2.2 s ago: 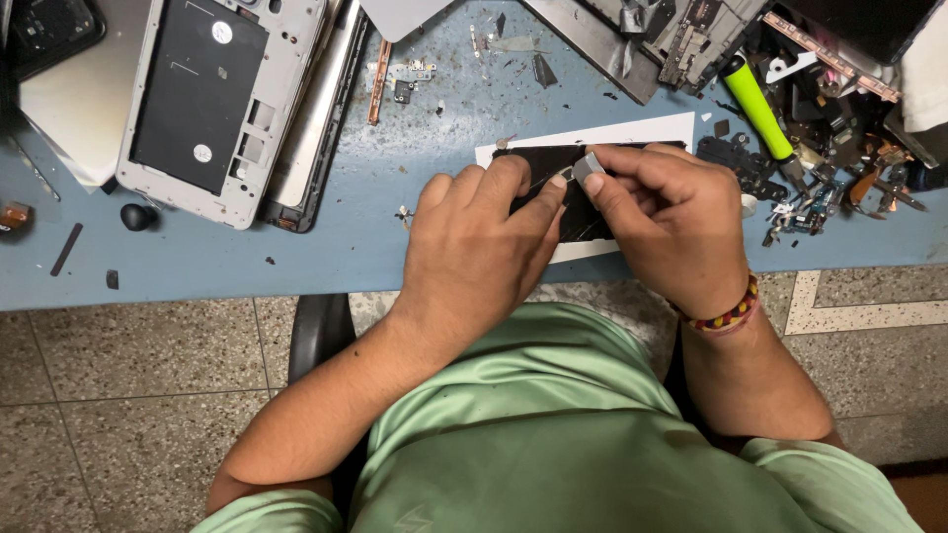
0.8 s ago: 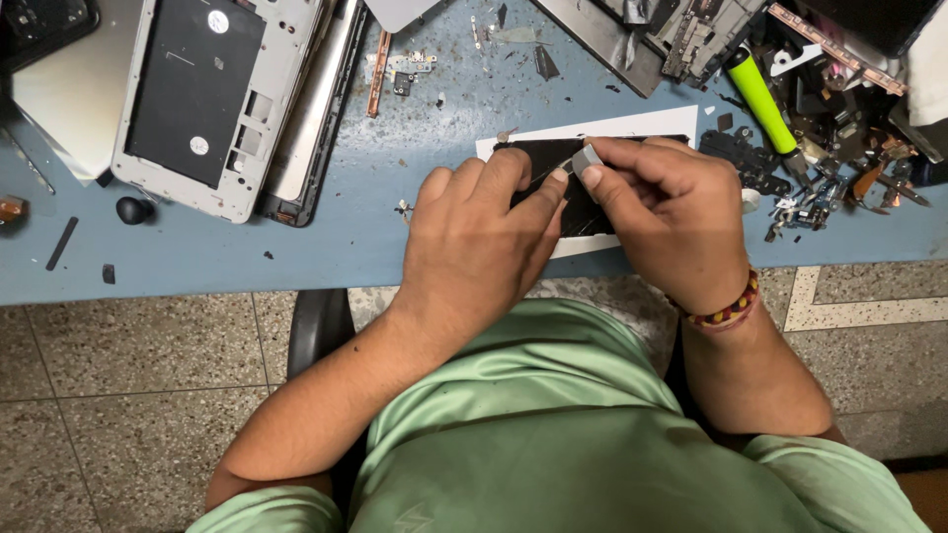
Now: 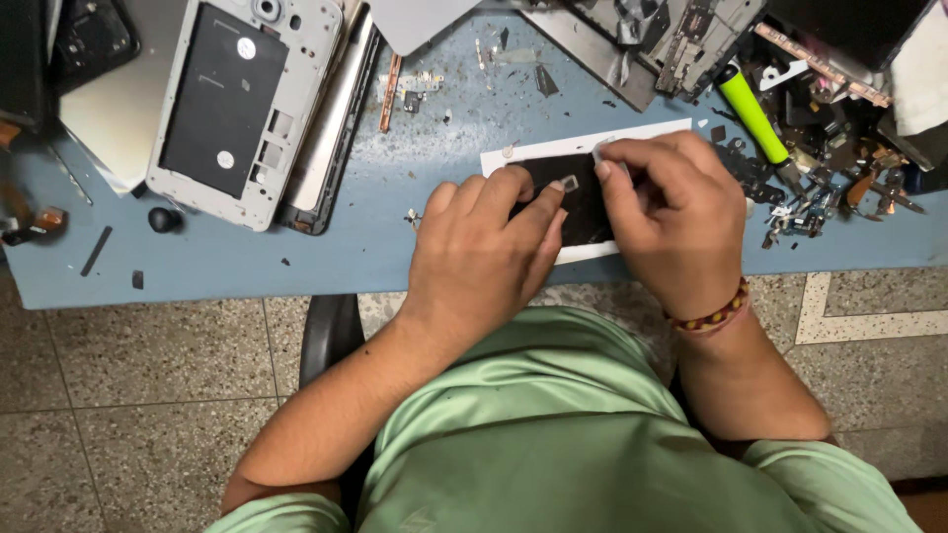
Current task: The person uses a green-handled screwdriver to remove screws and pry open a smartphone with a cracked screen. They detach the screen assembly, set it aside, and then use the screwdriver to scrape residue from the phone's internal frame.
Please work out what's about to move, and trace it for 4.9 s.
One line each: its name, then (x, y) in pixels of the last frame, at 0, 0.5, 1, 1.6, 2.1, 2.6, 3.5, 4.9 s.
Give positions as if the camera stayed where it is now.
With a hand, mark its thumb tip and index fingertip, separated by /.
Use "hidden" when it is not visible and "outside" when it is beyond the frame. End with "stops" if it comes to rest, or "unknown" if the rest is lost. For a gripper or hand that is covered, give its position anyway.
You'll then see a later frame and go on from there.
tiny flex cable component: (569, 184) (572, 186) (573, 171) (569, 173) (574, 215) (568, 231) (565, 205) (567, 186)
left hand: (559, 225)/(558, 186) (563, 225)/(558, 186) (565, 230)/(564, 195) (561, 225)/(559, 189) (566, 241)/(571, 189) (566, 250)/(556, 220) (560, 232)/(549, 212) (550, 218)/(549, 190)
right hand: (607, 163)/(613, 149) (578, 197)/(587, 174) (581, 177)/(584, 164) (580, 167)/(594, 159) (580, 218)/(590, 202) (578, 226)/(592, 215) (613, 191)/(618, 174) (635, 178)/(643, 154)

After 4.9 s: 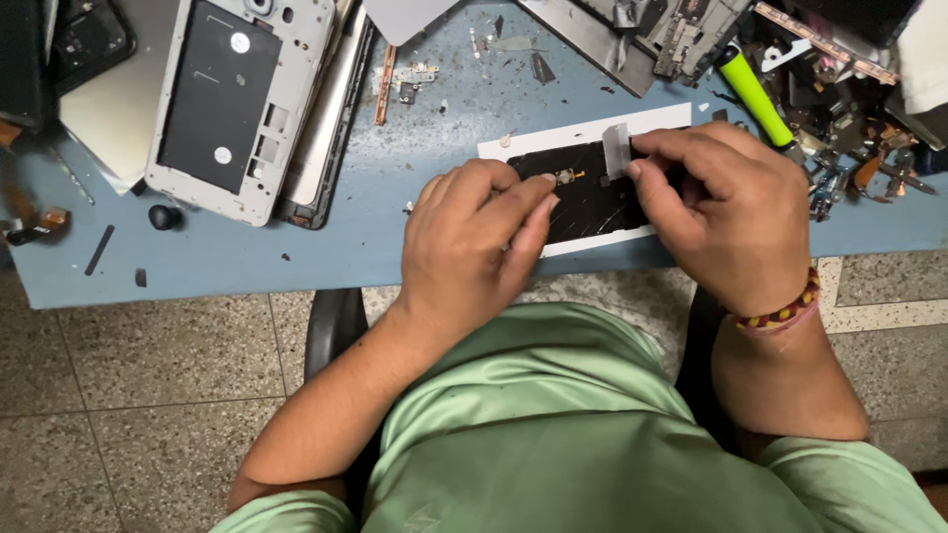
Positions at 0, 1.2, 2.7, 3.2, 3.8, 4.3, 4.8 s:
small metal razor blade: (616, 150) (594, 168) (595, 196) (595, 198) (589, 195) (584, 191) (585, 189)
cracked black phone screen: (595, 190) (595, 190) (601, 174) stops
left hand: (549, 209)/(547, 180) (574, 228)/(569, 196) (574, 232)/(567, 200) (574, 230)/(569, 201) (573, 228)/(567, 199) (569, 230)/(567, 197) (569, 232)/(564, 213)
right hand: (635, 167)/(643, 142) (599, 181)/(605, 154) (601, 205)/(602, 172) (602, 206)/(602, 180) (598, 206)/(596, 175) (592, 200)/(591, 169) (593, 197)/(593, 166)

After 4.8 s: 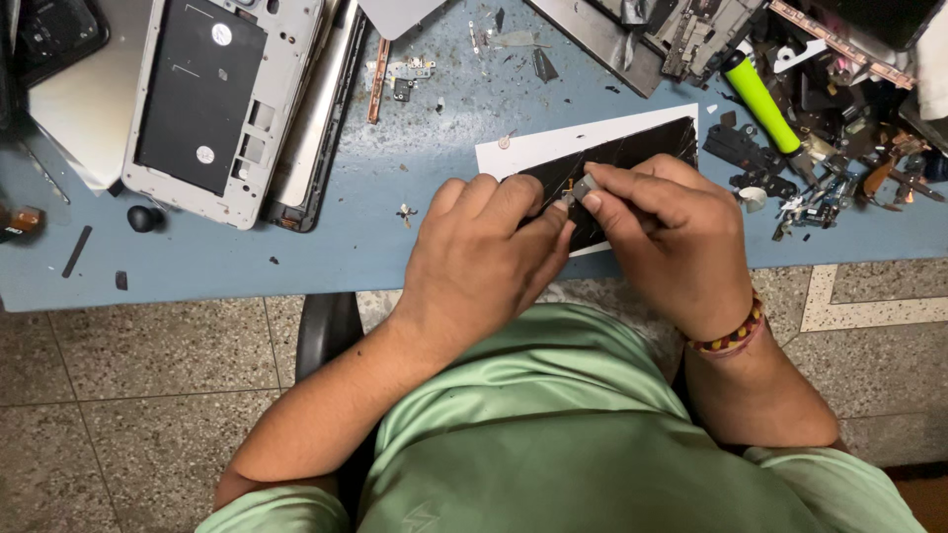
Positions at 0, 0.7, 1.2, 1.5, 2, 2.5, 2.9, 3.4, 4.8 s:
tiny flex cable component: (567, 195) (569, 193) (570, 193) (552, 192) (493, 186) (483, 185) (522, 194) (552, 194) (555, 193)
left hand: (568, 235)/(563, 215) (566, 235)/(570, 207) (572, 235)/(572, 208) (547, 239)/(549, 209) (486, 216)/(490, 192) (475, 201)/(470, 181) (512, 216)/(510, 195) (554, 221)/(549, 200) (562, 219)/(553, 199)
right hand: (593, 198)/(594, 166) (601, 191)/(597, 160) (598, 190)/(593, 160) (577, 192)/(573, 164) (538, 194)/(534, 164) (531, 199)/(528, 163) (562, 207)/(550, 165) (583, 192)/(584, 166) (585, 200)/(583, 171)

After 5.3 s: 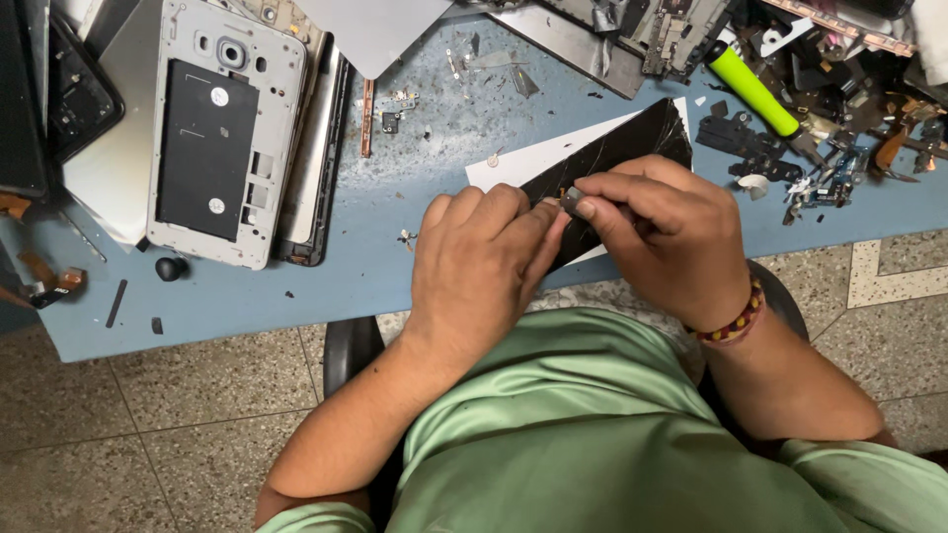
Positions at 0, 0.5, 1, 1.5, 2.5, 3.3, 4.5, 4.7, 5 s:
small metal razor blade: (575, 200) (578, 193) (579, 200) (576, 200) (573, 200) (575, 198) (659, 147) stops
left hand: (564, 225)/(554, 208) (564, 228)/(553, 209) (566, 227)/(552, 203) (558, 227)/(555, 202) (560, 222)/(552, 202) (560, 224)/(554, 207) (566, 230)/(558, 203) (564, 224)/(555, 198) (541, 215)/(549, 179)
right hand: (585, 202)/(586, 182) (594, 193)/(594, 175) (595, 199)/(597, 180) (592, 197)/(591, 179) (589, 194)/(588, 172) (590, 196)/(587, 175) (694, 96)/(708, 79) (687, 70)/(721, 19) (694, 49)/(716, 4)

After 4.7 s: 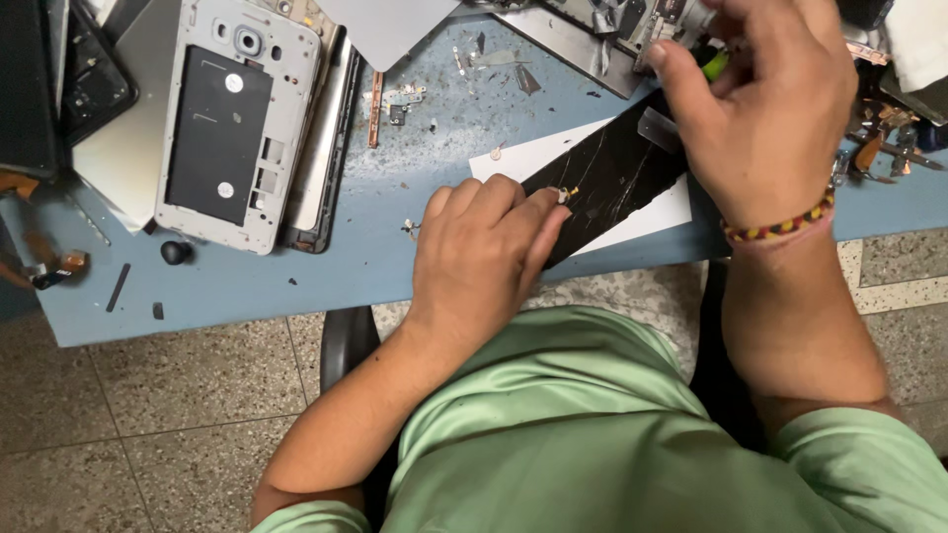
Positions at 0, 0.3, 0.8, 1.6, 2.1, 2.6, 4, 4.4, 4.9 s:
cracked black phone screen: (607, 179) (594, 183) (589, 182) stops
tiny flex cable component: (567, 194) (556, 182) (462, 254) stops
L-shaped phone circuit board: hidden hidden (764, 11) (568, 175) (577, 168) stops
green-handled screwdriver: (715, 65) (715, 65) (715, 65) (715, 65) (742, 99) (902, 168) (655, 262) stops
left hand: (561, 219)/(553, 194) (539, 211)/(548, 175) (550, 211)/(540, 167) (488, 195)/(483, 163) (554, 262)/(539, 200) (556, 279)/(542, 199) (565, 287)/(547, 203) (565, 280)/(548, 204) (565, 276)/(549, 205)
right hand: (679, 75)/(711, 27) (686, 56)/(707, 14) (710, 40)/(718, 17) (655, 164)/(659, 119) (751, 134)/(779, 92) (822, 147)/(845, 138) (598, 231)/(624, 233) (598, 232)/(622, 232) (601, 226)/(626, 225)

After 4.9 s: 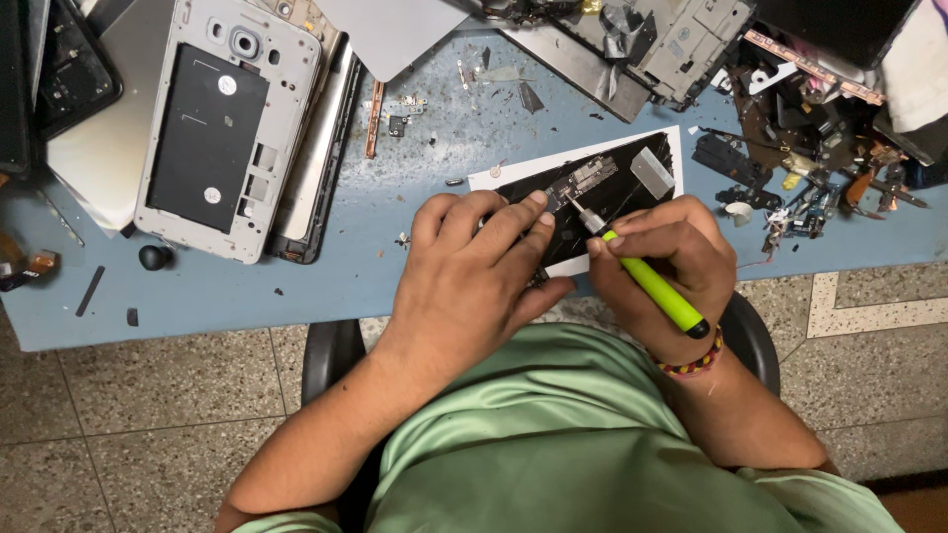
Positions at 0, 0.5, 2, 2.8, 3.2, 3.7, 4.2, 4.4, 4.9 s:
L-shaped phone circuit board: (576, 184) (575, 182) (556, 198) stops
green-handled screwdriver: (649, 280) (636, 297) (521, 240) hidden hidden (565, 284) hidden hidden hidden
thin metal screwdriver bit: (575, 204) (570, 210) (516, 217) (611, 281) (613, 283) (617, 287) (617, 297) (632, 291) (595, 300)
left hand: (558, 294)/(546, 222) (561, 294)/(545, 220) (526, 249)/(571, 233) (603, 304)/(595, 300) (587, 294)/(583, 295) (572, 290)/(562, 279) (589, 319)/(568, 303) (585, 316)/(566, 305) (579, 324)/(563, 304)
right hand: (596, 245)/(621, 246) (589, 259)/(602, 267) (549, 322)/(550, 300) (624, 271)/(621, 266) (838, 182)/(792, 191) (675, 298)/(663, 283) (681, 308)/(667, 299) (705, 306)/(695, 293) (636, 303)/(622, 295)

